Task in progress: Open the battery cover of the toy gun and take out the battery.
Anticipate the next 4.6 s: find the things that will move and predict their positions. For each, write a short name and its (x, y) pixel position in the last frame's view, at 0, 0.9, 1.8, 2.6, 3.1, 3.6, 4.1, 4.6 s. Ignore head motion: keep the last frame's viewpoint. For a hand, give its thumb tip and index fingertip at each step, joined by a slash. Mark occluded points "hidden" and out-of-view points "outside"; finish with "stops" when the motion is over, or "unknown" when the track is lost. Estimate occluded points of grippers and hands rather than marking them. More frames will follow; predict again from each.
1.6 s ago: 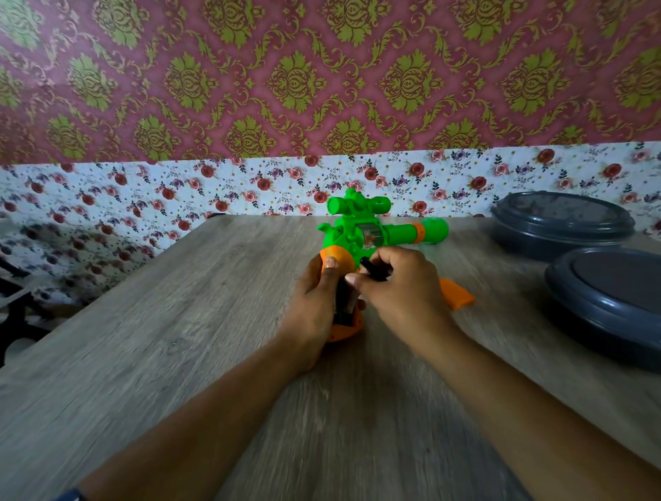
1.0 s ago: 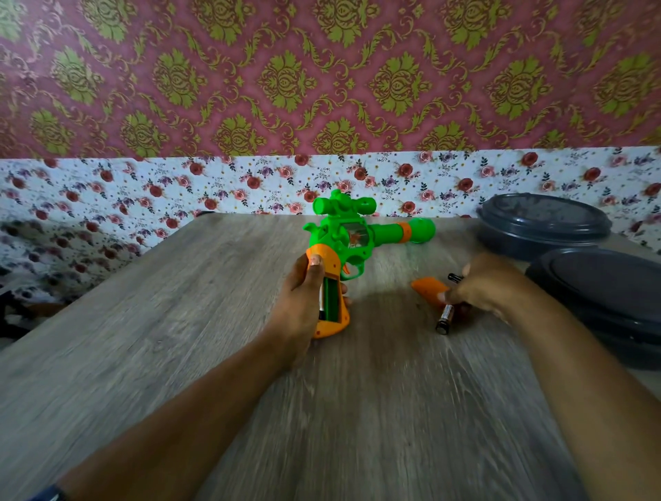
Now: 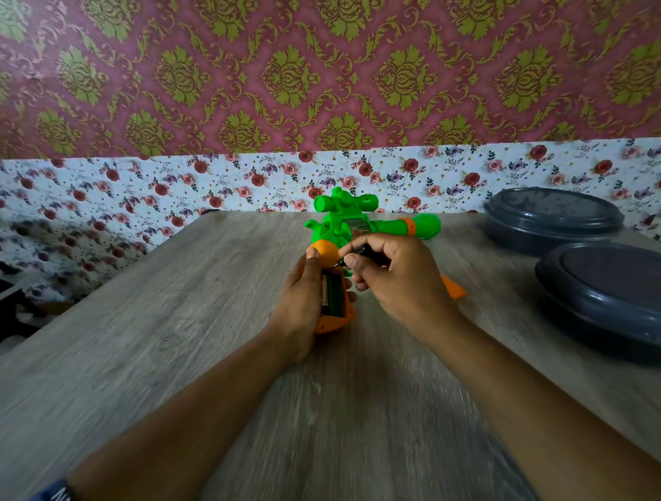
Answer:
black-handled screwdriver: (362, 254) (360, 249) (382, 248) (360, 292) (366, 286) (362, 269) (416, 234) (485, 298)
AA battery: hidden hidden hidden (331, 295) (336, 299) (333, 295) (372, 267) (467, 314)
left hand: (313, 248)/(337, 257) (322, 248)/(351, 250) (344, 256)/(347, 250) (315, 245)/(354, 265) (326, 246)/(351, 268) (316, 247)/(350, 262) (317, 247)/(344, 255) (318, 248)/(341, 254)
right hand: (345, 253)/(336, 253) (351, 241)/(345, 251) (383, 234)/(374, 241) (341, 274)/(332, 270) (347, 270)/(337, 280) (340, 268)/(335, 273) (376, 248)/(383, 248) (465, 296)/(476, 288)

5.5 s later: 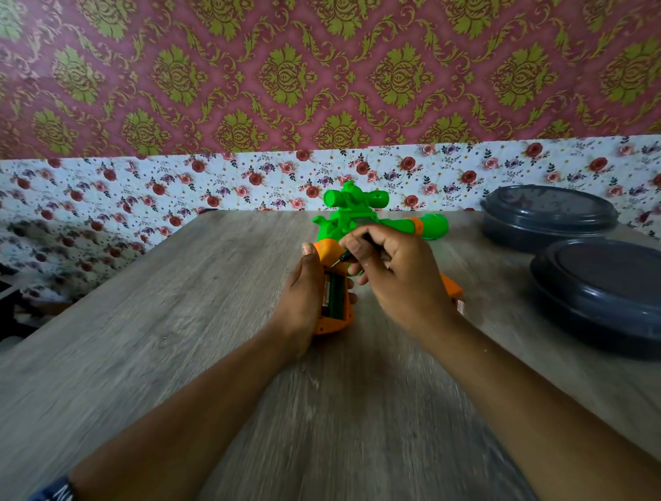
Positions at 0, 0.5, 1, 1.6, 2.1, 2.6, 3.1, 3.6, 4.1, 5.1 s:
green and orange toy gun: (346, 228) (345, 228) (343, 230) (345, 229) (343, 230) (345, 229) (342, 230) (344, 233) (347, 233) (342, 249)
black-handled screwdriver: (353, 250) (351, 256) (354, 255) (355, 259) (352, 258) (349, 263) (361, 254) (385, 256) (363, 271) (477, 266)
AA battery: (326, 292) (326, 292) (326, 292) (326, 292) (326, 292) (326, 292) (333, 293) (330, 290) (333, 287) (471, 316)
left hand: (311, 241)/(345, 256) (309, 242)/(348, 256) (305, 241)/(346, 253) (306, 241)/(346, 254) (306, 241)/(346, 251) (305, 242)/(346, 253) (323, 245)/(342, 249) (334, 255)/(338, 252) (325, 249)/(342, 252) (329, 267)/(336, 277)
right hand: (347, 234)/(338, 244) (337, 249)/(333, 253) (342, 248)/(338, 257) (353, 247)/(343, 255) (350, 245)/(340, 254) (344, 256)/(334, 262) (370, 234)/(355, 245) (392, 219)/(378, 235) (335, 270)/(338, 276) (460, 268)/(464, 281)

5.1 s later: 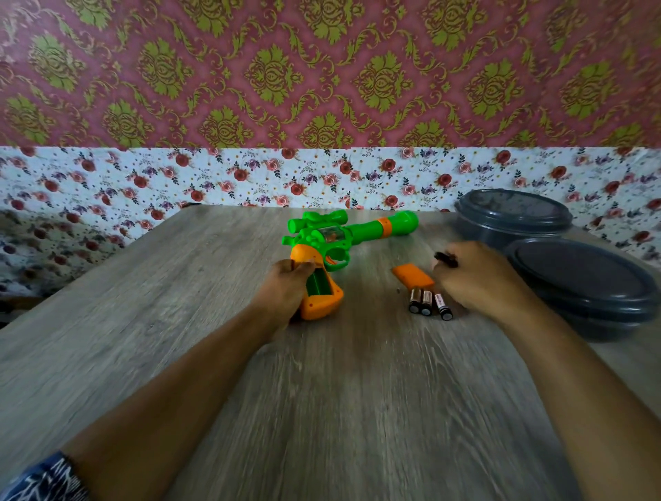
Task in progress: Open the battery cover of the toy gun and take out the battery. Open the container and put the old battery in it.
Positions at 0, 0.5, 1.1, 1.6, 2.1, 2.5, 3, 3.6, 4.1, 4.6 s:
black-handled screwdriver: (447, 259) (367, 312) (367, 315) (379, 319) stops
clear round container with grey lid: (513, 218) (513, 218) (513, 218) (513, 218) (511, 222) (508, 211) (412, 197) (222, 269) (195, 290) (205, 287)
left hand: (313, 260)/(320, 269) (314, 264)/(309, 268) (310, 265)/(299, 258) (378, 209)/(375, 201) (481, 207)/(481, 214) (480, 205)/(483, 209) (363, 199)/(375, 209) (125, 298)/(156, 306) (149, 351)/(138, 340) (176, 346)/(80, 261)
right hand: (433, 262)/(436, 273) (359, 313)/(355, 310) (366, 312)/(365, 300) (471, 219)/(477, 216) (555, 201)/(564, 222) (551, 208)/(555, 212) (472, 190)/(473, 191) (277, 227)/(282, 229) (131, 324)/(153, 263) (140, 331)/(188, 297)

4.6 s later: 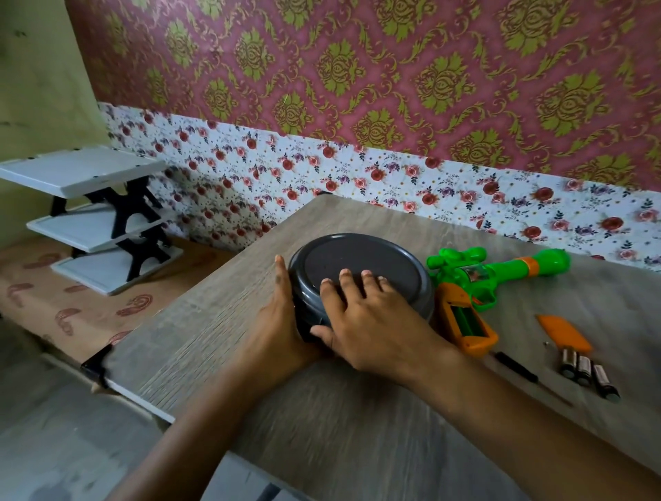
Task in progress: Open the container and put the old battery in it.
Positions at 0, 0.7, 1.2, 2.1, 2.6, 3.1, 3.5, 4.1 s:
left hand: (338, 338)/(280, 247) (347, 346)/(275, 242) (342, 350)/(317, 268) (520, 408)/(488, 310) (606, 468)/(592, 382) (608, 483)/(593, 390) (607, 485)/(584, 400) (532, 398)/(526, 340)
right hand: (320, 321)/(347, 296) (330, 266)/(341, 241) (334, 244)/(332, 218) (539, 278)/(520, 279) (582, 347)/(564, 334) (564, 360)/(564, 360) (552, 363)/(573, 367) (532, 333)/(555, 341)

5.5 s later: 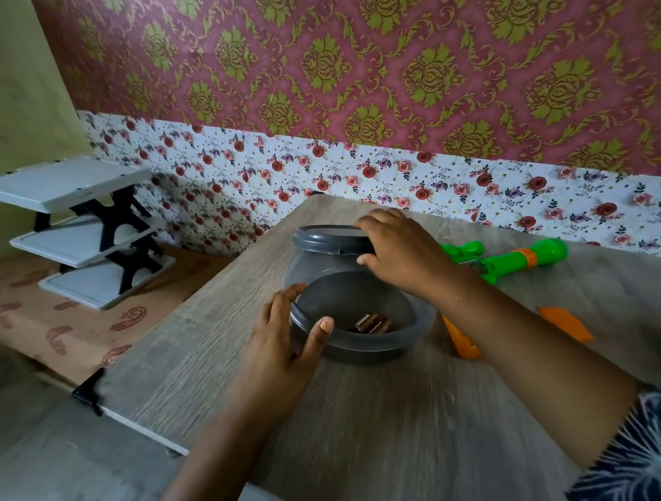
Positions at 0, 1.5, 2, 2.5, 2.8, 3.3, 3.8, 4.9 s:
clear round container with grey lid: (358, 305) (361, 302) (361, 302) (361, 300) (362, 301) (363, 303) (363, 303) (392, 292)
left hand: (329, 324)/(314, 282) (350, 360)/(319, 273) (349, 352)/(318, 292) (319, 239)/(314, 259) (316, 242)/(321, 261) (312, 245)/(321, 258) (314, 252)/(318, 259) (329, 240)/(331, 226)
right hand: (355, 253)/(353, 220) (379, 365)/(366, 284) (381, 363)/(367, 292) (372, 234)/(380, 243) (367, 233)/(385, 257) (366, 232)/(390, 253) (354, 229)/(361, 261) (441, 246)/(480, 293)

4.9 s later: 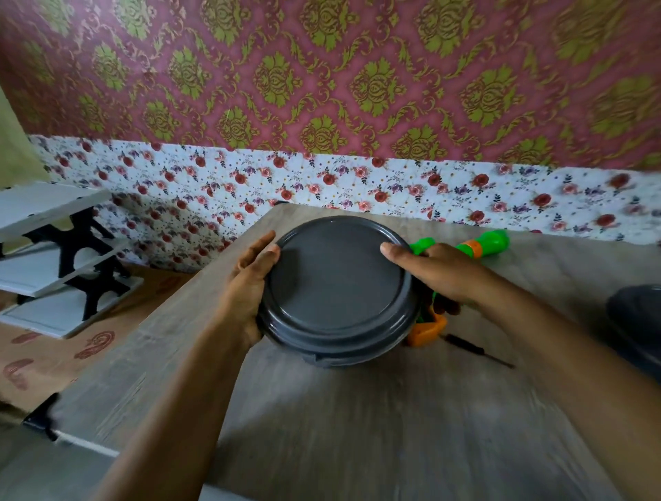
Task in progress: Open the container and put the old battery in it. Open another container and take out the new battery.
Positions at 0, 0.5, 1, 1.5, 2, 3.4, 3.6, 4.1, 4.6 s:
clear round container with grey lid: (340, 290) (522, 272) (646, 229) (622, 251) (631, 253) (654, 256) stops
dark round container with grey lid: (638, 323) (638, 323) (638, 323) (638, 323) (638, 323) outside outside outside outside
left hand: (278, 247)/(281, 234) (414, 236)/(440, 246) (598, 348)/(585, 309) (608, 350)/(591, 311) (609, 351)/(592, 317) (628, 378)/(582, 298) (625, 376)/(588, 299) (654, 394)/(592, 307) (647, 395)/(592, 289)
right hand: (377, 244)/(417, 284) (579, 228)/(565, 256) outside outside/(655, 268) outside (633, 363)/(647, 350) (628, 362)/(643, 345) (631, 362)/(649, 342) outside

